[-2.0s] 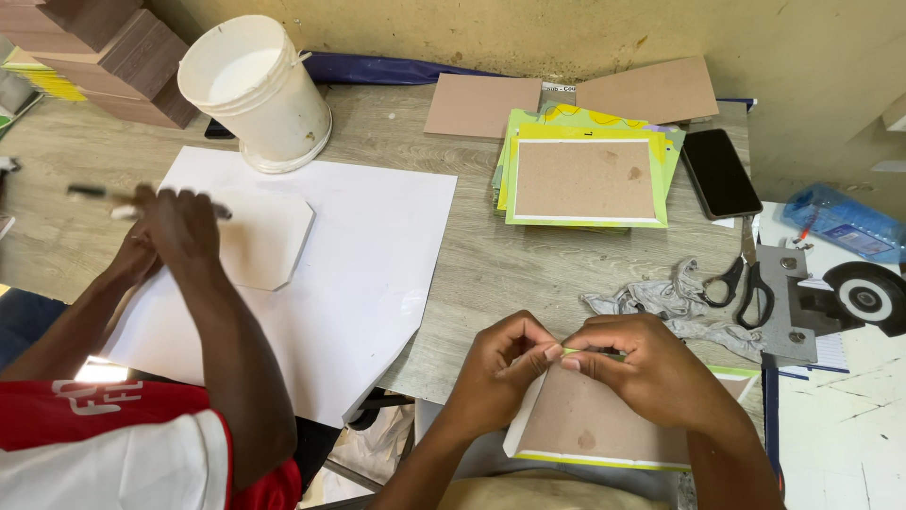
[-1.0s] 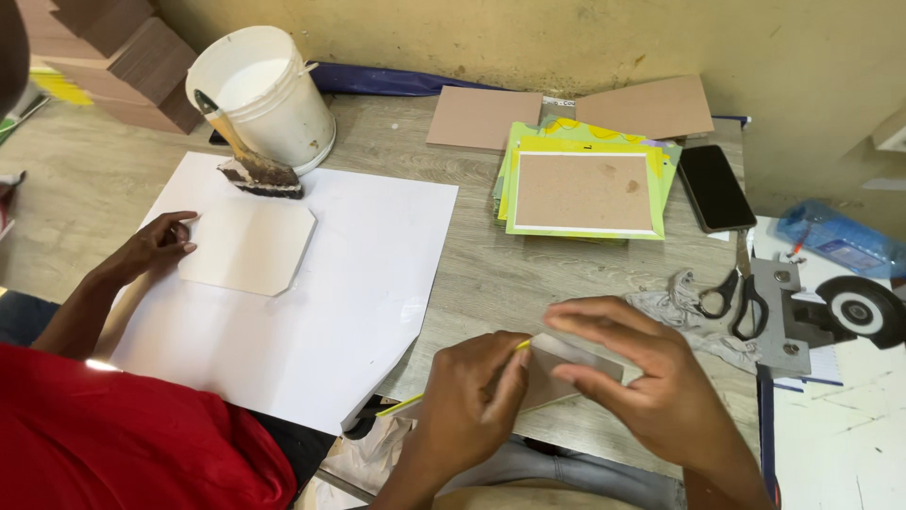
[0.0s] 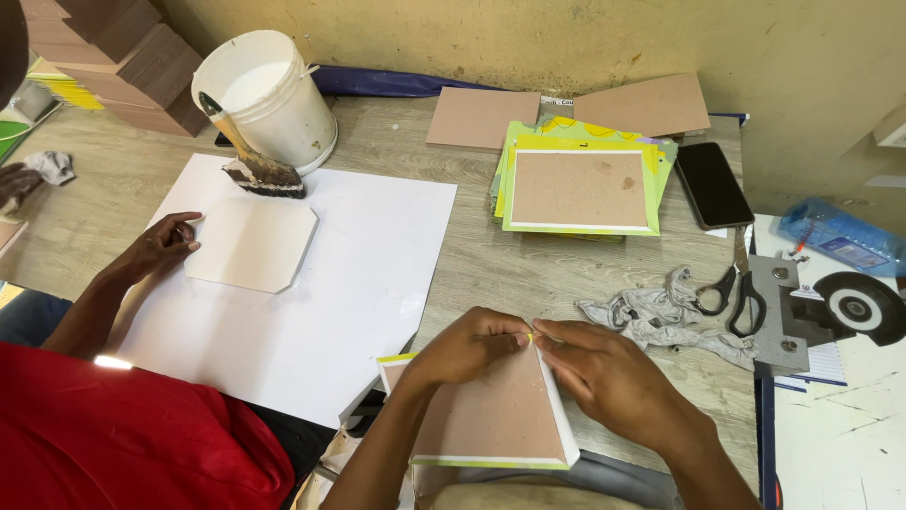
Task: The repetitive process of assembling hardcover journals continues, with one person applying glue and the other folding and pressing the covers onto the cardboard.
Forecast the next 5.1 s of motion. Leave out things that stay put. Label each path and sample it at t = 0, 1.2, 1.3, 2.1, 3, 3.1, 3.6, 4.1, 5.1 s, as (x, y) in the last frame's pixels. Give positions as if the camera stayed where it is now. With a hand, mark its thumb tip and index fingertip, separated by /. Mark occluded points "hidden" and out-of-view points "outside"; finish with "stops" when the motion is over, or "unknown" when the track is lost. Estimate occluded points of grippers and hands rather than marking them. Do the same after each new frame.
yellow-green journal cover board: (484, 408) (521, 346) (523, 348) (492, 350) (491, 369) (490, 366) (486, 362) (489, 359) (510, 363)
grey cloth rag: (657, 313) (657, 313) (657, 313) (657, 313) (548, 257) (541, 249) (545, 257) (619, 292) (639, 297)
left hand: (527, 336)/(523, 360) (507, 299)/(502, 260) (506, 299)/(500, 266) (512, 324)/(542, 293) (516, 332)/(522, 331) (516, 328)/(519, 328) (507, 324)/(518, 320) (495, 343)/(504, 326) (463, 410)/(453, 387)
right hand: (548, 368)/(532, 342) (568, 277)/(560, 274) (568, 277)/(562, 274) (535, 354)/(554, 321) (511, 290)/(513, 295) (503, 281)/(506, 286) (510, 282)/(509, 290) (633, 344)/(633, 346) (584, 397)/(567, 388)

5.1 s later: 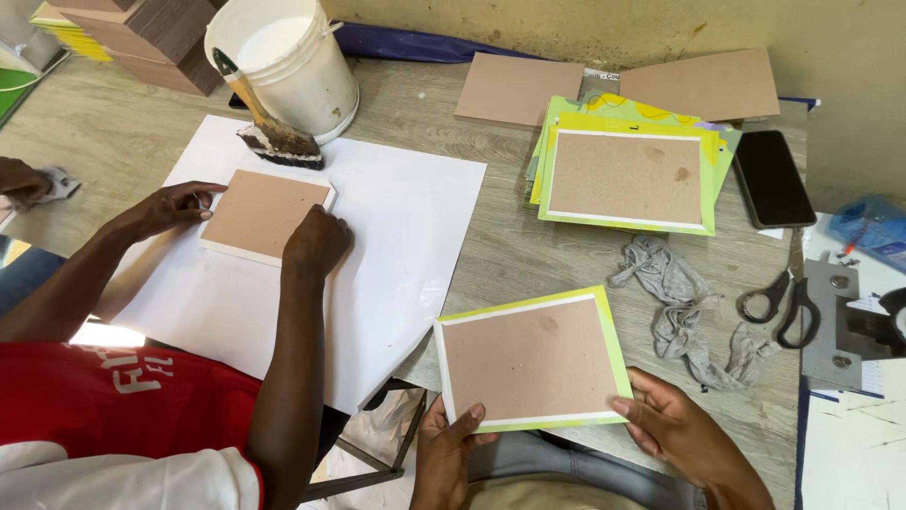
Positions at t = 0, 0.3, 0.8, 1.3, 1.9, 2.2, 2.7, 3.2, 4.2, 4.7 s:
yellow-green journal cover board: (532, 360) (559, 361) (636, 432) (646, 472) (654, 467) (646, 473) (633, 409) (570, 419) (525, 444) (530, 415)
left hand: (481, 406)/(470, 379) (502, 396)/(497, 377) (579, 435)/(568, 409) (578, 398)/(584, 410) (606, 387)/(603, 398) (605, 398)/(597, 412) (553, 405)/(568, 396) (533, 362)/(524, 387) (567, 382)/(576, 396) (513, 345)/(496, 351)
right hand: (611, 402)/(591, 390) (665, 385)/(713, 326) (596, 380)/(591, 396) (588, 408)/(581, 420) (608, 399)/(599, 408) (604, 411)/(613, 428) (711, 356)/(699, 367) (649, 420)/(644, 426) (568, 381)/(565, 378) (623, 362)/(601, 354)

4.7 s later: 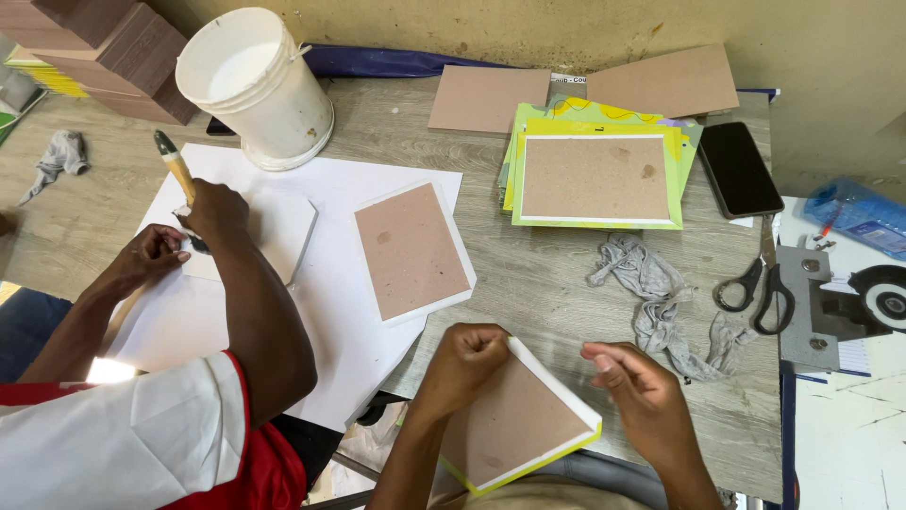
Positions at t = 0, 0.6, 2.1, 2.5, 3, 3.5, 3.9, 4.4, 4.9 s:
yellow-green journal cover board: (512, 418) (565, 431) (544, 385) (532, 374) (529, 385) (530, 389) (540, 398) (536, 402) (536, 410)
grey cloth rag: (655, 300) (655, 300) (618, 259) (600, 281) (590, 296) (590, 294) (664, 306) stops
left hand: (494, 350)/(476, 357) (519, 352)/(485, 367) (540, 347)/(564, 334) (527, 336)/(546, 331) (520, 354)/(538, 349) (522, 353)/(543, 348) (539, 331)/(539, 305) (546, 329)/(536, 305) (549, 327)/(541, 316)
right hand: (603, 359)/(582, 353) (617, 357)/(632, 393) (611, 307)/(616, 289) (608, 359)/(605, 364) (587, 344)/(591, 352) (591, 344)/(597, 355) (708, 358)/(698, 340) (602, 372)/(605, 359) (591, 385)/(622, 411)

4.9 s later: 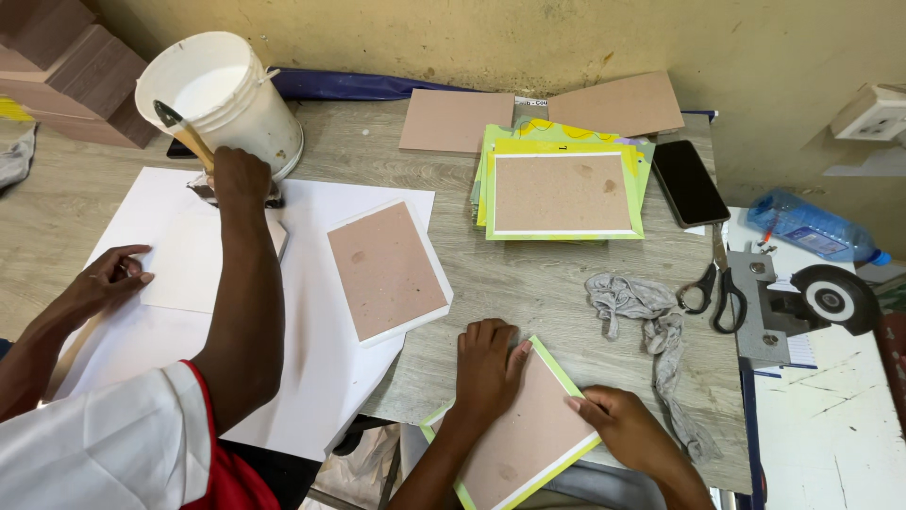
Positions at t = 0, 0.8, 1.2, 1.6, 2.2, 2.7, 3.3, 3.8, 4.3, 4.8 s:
yellow-green journal cover board: (517, 428) (522, 429) (583, 312) (573, 209) stops
brown board with white paper flaps: (388, 271) (388, 271) (388, 271) (388, 271) (405, 256) (437, 297) (528, 409) (525, 374) stops
grey cloth rag: (654, 326) (654, 326) (654, 326) (654, 326) (654, 326) (654, 326) (654, 326) (654, 326) (654, 326) (607, 277)
left hand: (525, 344)/(517, 334) (498, 342)/(471, 378) (375, 321)/(410, 314) (309, 339)/(330, 327) (351, 291)/(356, 290) (403, 335)/(401, 310) (481, 355)/(516, 345) (483, 318)/(491, 307) (546, 353)/(564, 319) (540, 352)/(558, 332)
right hand: (568, 399)/(598, 424) (595, 418)/(585, 434) (616, 369)/(616, 325) (572, 287)/(570, 256) (589, 356)/(577, 352) (573, 367)/(561, 364) (565, 383)/(572, 359) (571, 346)/(577, 324) (614, 415)/(637, 375) (570, 326)/(569, 340)

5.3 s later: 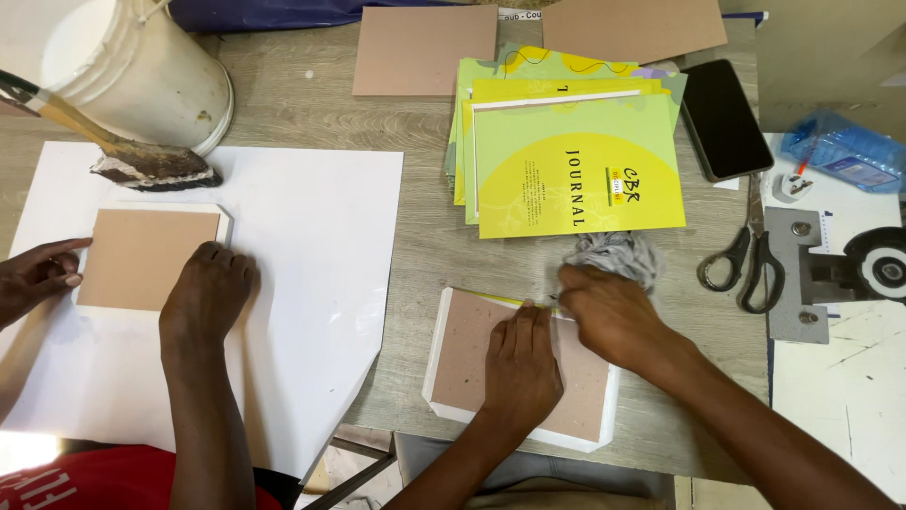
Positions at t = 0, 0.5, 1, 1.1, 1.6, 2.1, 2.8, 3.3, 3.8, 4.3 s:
brown board with white paper flaps: (522, 370) (522, 375) (520, 370) (522, 373) (517, 366) (514, 366) (519, 383) (498, 411) (511, 433) (450, 380)
grey cloth rag: (609, 259) (647, 262) (638, 271) (640, 273) (616, 275) (634, 268) (697, 251) stops
left hand: (541, 347)/(544, 307) (542, 353)/(532, 306) (551, 350)/(521, 310) (553, 351)/(518, 313) (537, 342)/(490, 307) (510, 333)/(488, 320) (475, 403)/(482, 423) (493, 447)/(490, 435) (496, 452)/(490, 473) (396, 399)/(398, 350)
right hand: (598, 316)/(586, 324) (605, 319)/(618, 336) (608, 326)/(570, 315) (595, 323)/(565, 318) (552, 309)/(554, 323) (607, 317)/(584, 323) (607, 320)/(587, 291) (477, 324)/(491, 321) (511, 341)/(517, 348) (578, 419)/(566, 372)

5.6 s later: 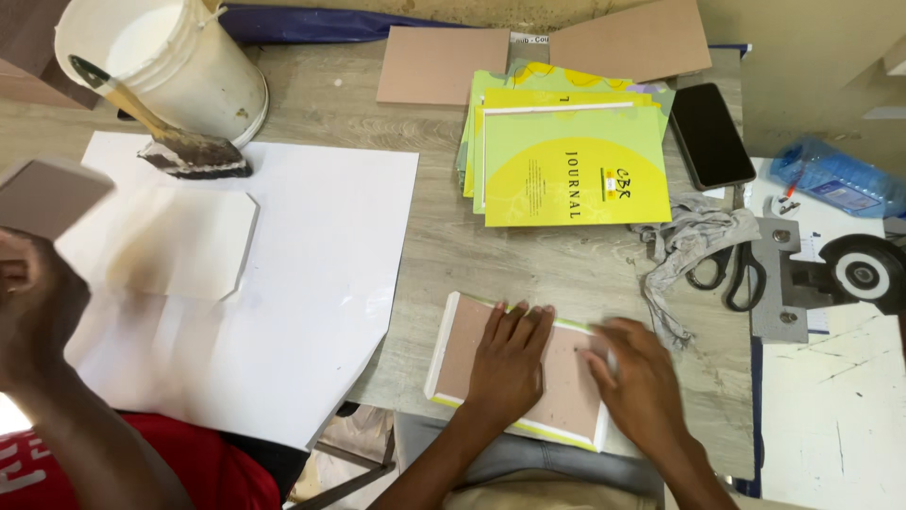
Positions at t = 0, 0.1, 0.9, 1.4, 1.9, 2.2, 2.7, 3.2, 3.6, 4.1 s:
grey cloth rag: (689, 248) (689, 248) (589, 271) (582, 265) (586, 270) (581, 280) (522, 272) (514, 270) (580, 307) (595, 294)
left hand: (529, 351)/(549, 308) (533, 356)/(549, 317) (527, 352)/(535, 331) (534, 362)/(533, 315) (530, 351)/(525, 300) (518, 348)/(502, 310) (482, 344)/(486, 342) (479, 342)/(487, 336) (483, 345)/(490, 335) (478, 343)/(476, 321)
right hand: (585, 359)/(591, 328) (644, 345)/(686, 301) (545, 315)/(543, 328) (571, 320)/(558, 312) (566, 324)/(562, 335) (576, 338)/(569, 348) (528, 323)/(519, 332) (509, 308)/(503, 320) (675, 350)/(663, 357) (513, 313)/(512, 300)

